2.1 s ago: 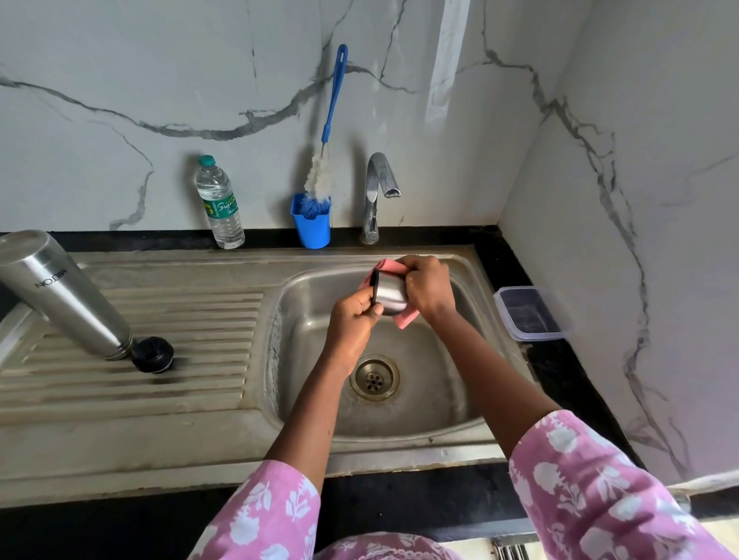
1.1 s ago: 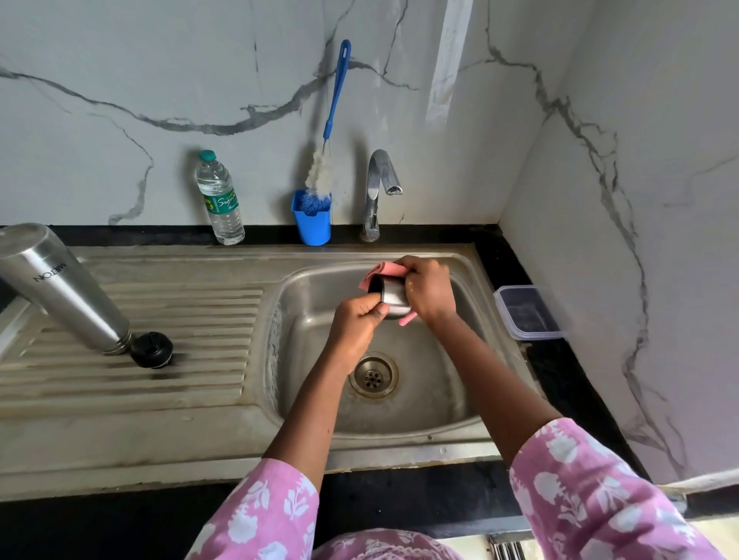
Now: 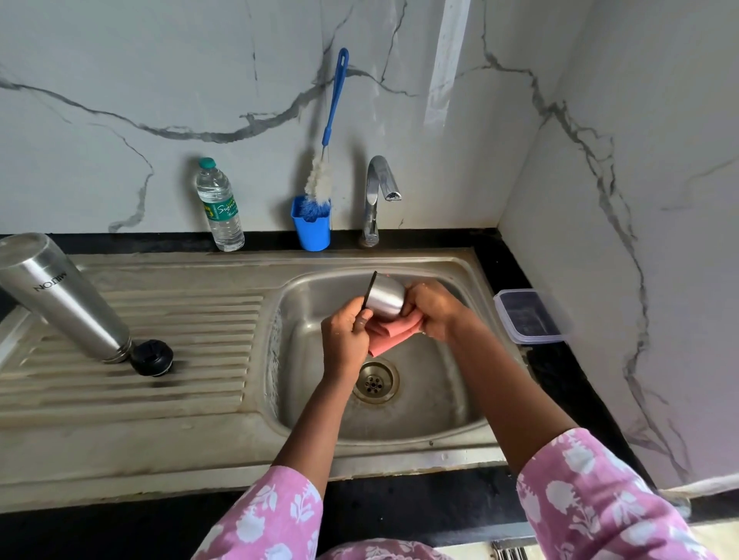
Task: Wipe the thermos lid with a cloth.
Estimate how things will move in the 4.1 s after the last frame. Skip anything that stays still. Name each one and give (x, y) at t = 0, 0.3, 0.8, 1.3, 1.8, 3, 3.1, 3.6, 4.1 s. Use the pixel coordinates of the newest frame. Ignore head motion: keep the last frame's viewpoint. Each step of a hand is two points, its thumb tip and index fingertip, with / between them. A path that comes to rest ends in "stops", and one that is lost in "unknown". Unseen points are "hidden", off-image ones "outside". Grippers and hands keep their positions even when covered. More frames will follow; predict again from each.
steel thermos cup lid: (385, 296) (392, 299) (377, 308) (369, 320) (353, 311) (377, 313) (377, 310) (387, 292) (386, 288)
pink cloth: (393, 331) (399, 337) (402, 341) (411, 298) (372, 300) (390, 296) (383, 298) (408, 295) (397, 320)
left hand: (359, 311)/(368, 313) (351, 326)/(378, 293) (344, 336)/(368, 317) (352, 325)/(355, 327) (352, 318)/(364, 315) (359, 309)/(366, 313) (355, 308)/(364, 312) (369, 296)/(378, 288) (355, 309)/(378, 293)
right hand: (408, 309)/(390, 304) (417, 325)/(397, 322) (424, 331)/(407, 324) (423, 299)/(417, 279) (384, 327)/(358, 312) (405, 307)/(382, 300) (401, 307)/(376, 285) (403, 293)/(386, 279) (419, 313)/(407, 305)

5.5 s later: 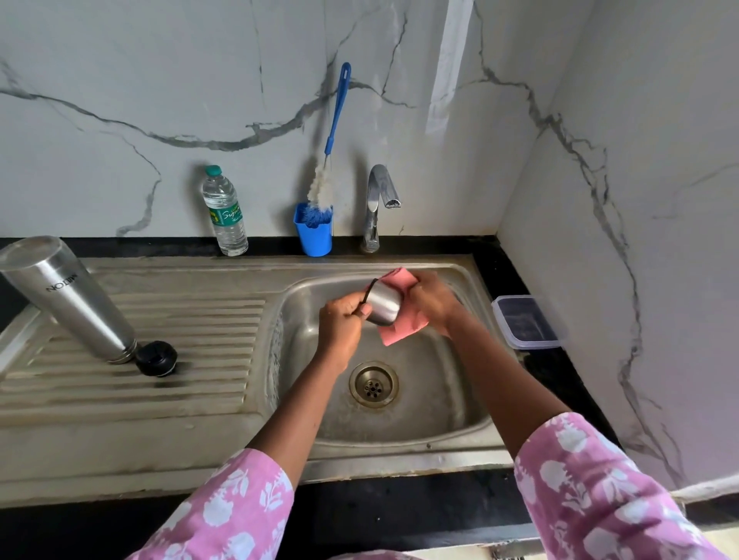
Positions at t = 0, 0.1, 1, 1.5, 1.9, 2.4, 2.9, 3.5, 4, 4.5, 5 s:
steel thermos cup lid: (382, 301) (378, 298) (368, 325) (366, 318) (383, 314) (383, 305) (362, 316) (283, 331) (212, 351) (207, 356) (207, 361)
pink cloth: (405, 314) (398, 318) (413, 311) (376, 299) (387, 299) (398, 328) (392, 338) (369, 329) (334, 333) (329, 335) (334, 338)
left hand: (362, 311)/(371, 298) (356, 308)/(365, 297) (350, 323)/(362, 306) (359, 317)/(371, 307) (368, 315)/(379, 304) (359, 314)/(368, 299) (331, 333)/(352, 306) (310, 349)/(277, 320) (242, 352)/(204, 355) (225, 364)/(191, 364) (173, 370)/(126, 359)
right hand: (410, 294)/(385, 287) (417, 307)/(393, 293) (431, 292)/(412, 297) (393, 324)/(379, 313) (401, 303)/(381, 285) (415, 321)/(392, 312) (418, 344)/(400, 332) (387, 342)/(375, 326) (352, 351)/(341, 333) (345, 352)/(336, 335) (352, 355)/(342, 336)

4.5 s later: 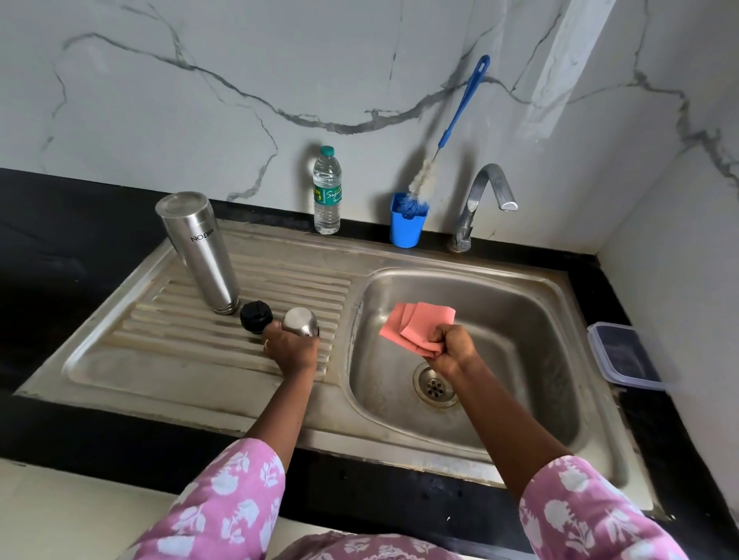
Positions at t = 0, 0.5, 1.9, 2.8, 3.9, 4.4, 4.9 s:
pink cloth: (418, 327) (421, 331) (447, 287) (477, 289) (489, 290) (493, 281) (502, 304)
black thermos stopper lid: (255, 316) (254, 314) (425, 297) (468, 307) (465, 304) (481, 299) (477, 302)
left hand: (314, 334)/(283, 328) (269, 330)/(232, 312) (442, 327)/(430, 281) (464, 306)/(464, 286) (463, 305)/(475, 296) (474, 311)/(487, 297) (469, 314)/(483, 302)
right hand: (433, 347)/(424, 328) (437, 351)/(428, 330) (456, 305)/(441, 269) (486, 296)/(480, 281) (504, 314)/(493, 289) (509, 299)/(504, 274) (526, 309)/(512, 295)

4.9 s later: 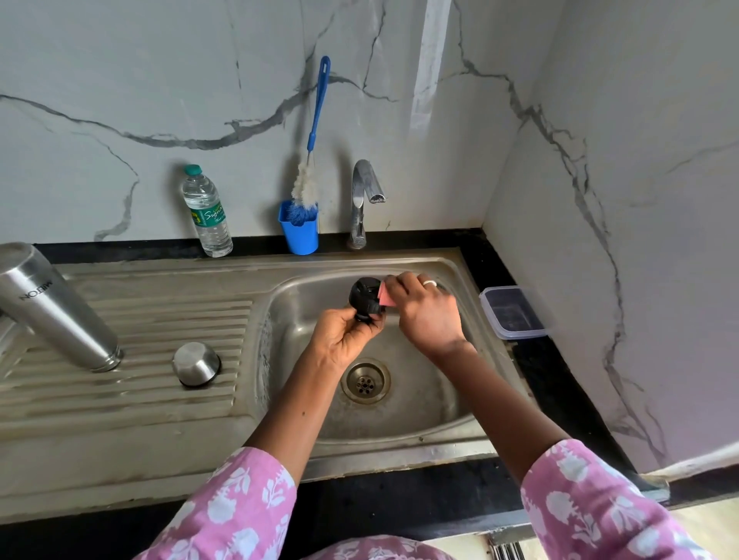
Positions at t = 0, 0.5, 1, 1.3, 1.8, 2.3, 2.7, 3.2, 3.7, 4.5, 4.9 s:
pink cloth: (386, 294) (371, 284) (379, 278) (374, 290) (374, 286) (367, 286) (377, 281) (388, 284) (375, 282) (393, 296) (380, 276)
black thermos stopper lid: (367, 297) (363, 297) (375, 299) (370, 299) (362, 297) (360, 296) (362, 292) (367, 293) (369, 296) (378, 285) (377, 289)
left hand: (362, 309)/(373, 295) (357, 281)/(367, 278) (363, 279)/(377, 277) (364, 285)/(375, 281) (353, 289)/(372, 285) (356, 292)/(376, 282) (377, 280)/(396, 286) (357, 277)/(384, 278) (354, 273)/(373, 273) (357, 265)/(371, 261) (357, 271)/(368, 272)
right hand: (406, 295)/(395, 283) (393, 289)/(381, 278) (394, 289)/(389, 280) (388, 293)/(377, 282) (391, 302)/(372, 286) (384, 295)/(376, 277) (390, 296)/(370, 283) (398, 290)/(391, 269) (386, 285)/(372, 279) (400, 285)/(391, 269) (391, 282)/(380, 270)

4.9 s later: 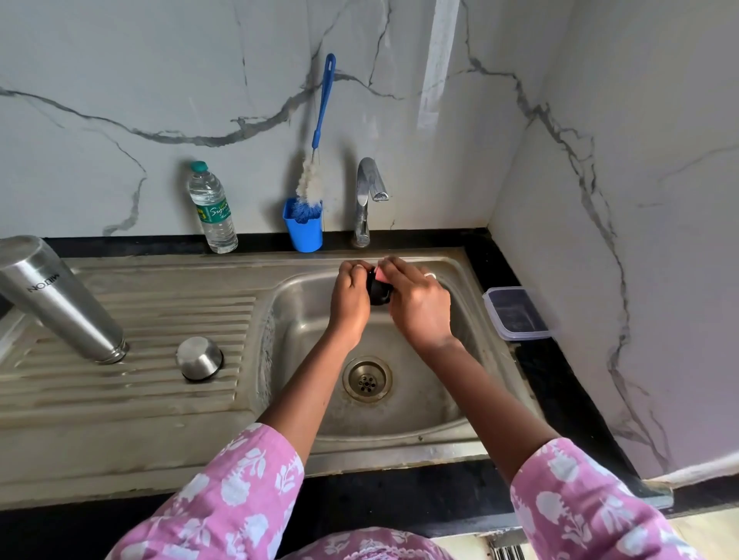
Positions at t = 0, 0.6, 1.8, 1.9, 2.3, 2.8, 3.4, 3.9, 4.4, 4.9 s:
pink cloth: (381, 274) (374, 274) (392, 327) (391, 327) (384, 315) (393, 317) (399, 289) (379, 278) (382, 272) (389, 272)
black thermos stopper lid: (378, 288) (373, 287) (378, 308) (370, 307) (362, 293) (336, 269) (368, 286) (367, 281) (367, 274) (373, 275)
left hand: (358, 269)/(369, 270) (358, 270)/(370, 272) (370, 302)/(373, 301) (363, 306)/(365, 299) (370, 280)/(359, 269) (356, 255)/(347, 258) (374, 292)/(374, 273) (372, 278)/(376, 271) (374, 275)/(373, 264) (383, 286)/(379, 263)
right hand: (391, 281)/(381, 268) (392, 281)/(371, 262) (411, 327)/(393, 322) (413, 327)/(395, 318) (385, 295)/(370, 281) (397, 297)/(385, 289) (398, 276)/(389, 267) (399, 293)/(391, 283) (397, 264)/(386, 264) (397, 277)/(392, 271)

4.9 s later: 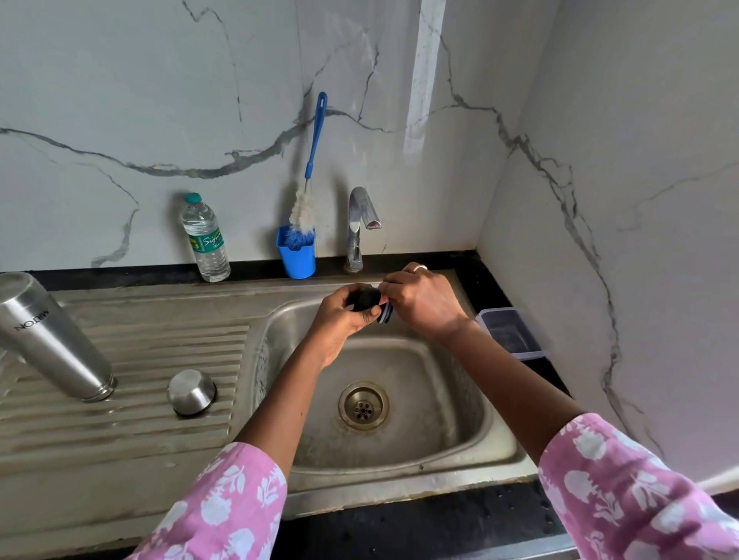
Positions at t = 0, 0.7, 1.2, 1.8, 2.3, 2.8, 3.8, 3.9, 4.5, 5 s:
pink cloth: (385, 299) (400, 312) (412, 321) (413, 323) (414, 323) (410, 323) (387, 302) (387, 304) (411, 315) (412, 317)
left hand: (379, 313)/(375, 290) (377, 317)/(374, 286) (376, 321)/(376, 288) (377, 318)/(376, 286) (378, 327)/(382, 287) (374, 325)/(379, 285) (378, 307)/(376, 277) (390, 303)/(379, 275) (371, 310)/(374, 272) (377, 312)/(387, 272)
right hand: (393, 303)/(388, 298) (394, 299)/(389, 310) (399, 293)/(388, 298) (396, 297)/(389, 299) (397, 292)/(392, 294) (392, 291)/(388, 296) (399, 292)/(387, 297) (399, 288)/(387, 297) (394, 285)/(378, 288) (408, 283)/(388, 280)

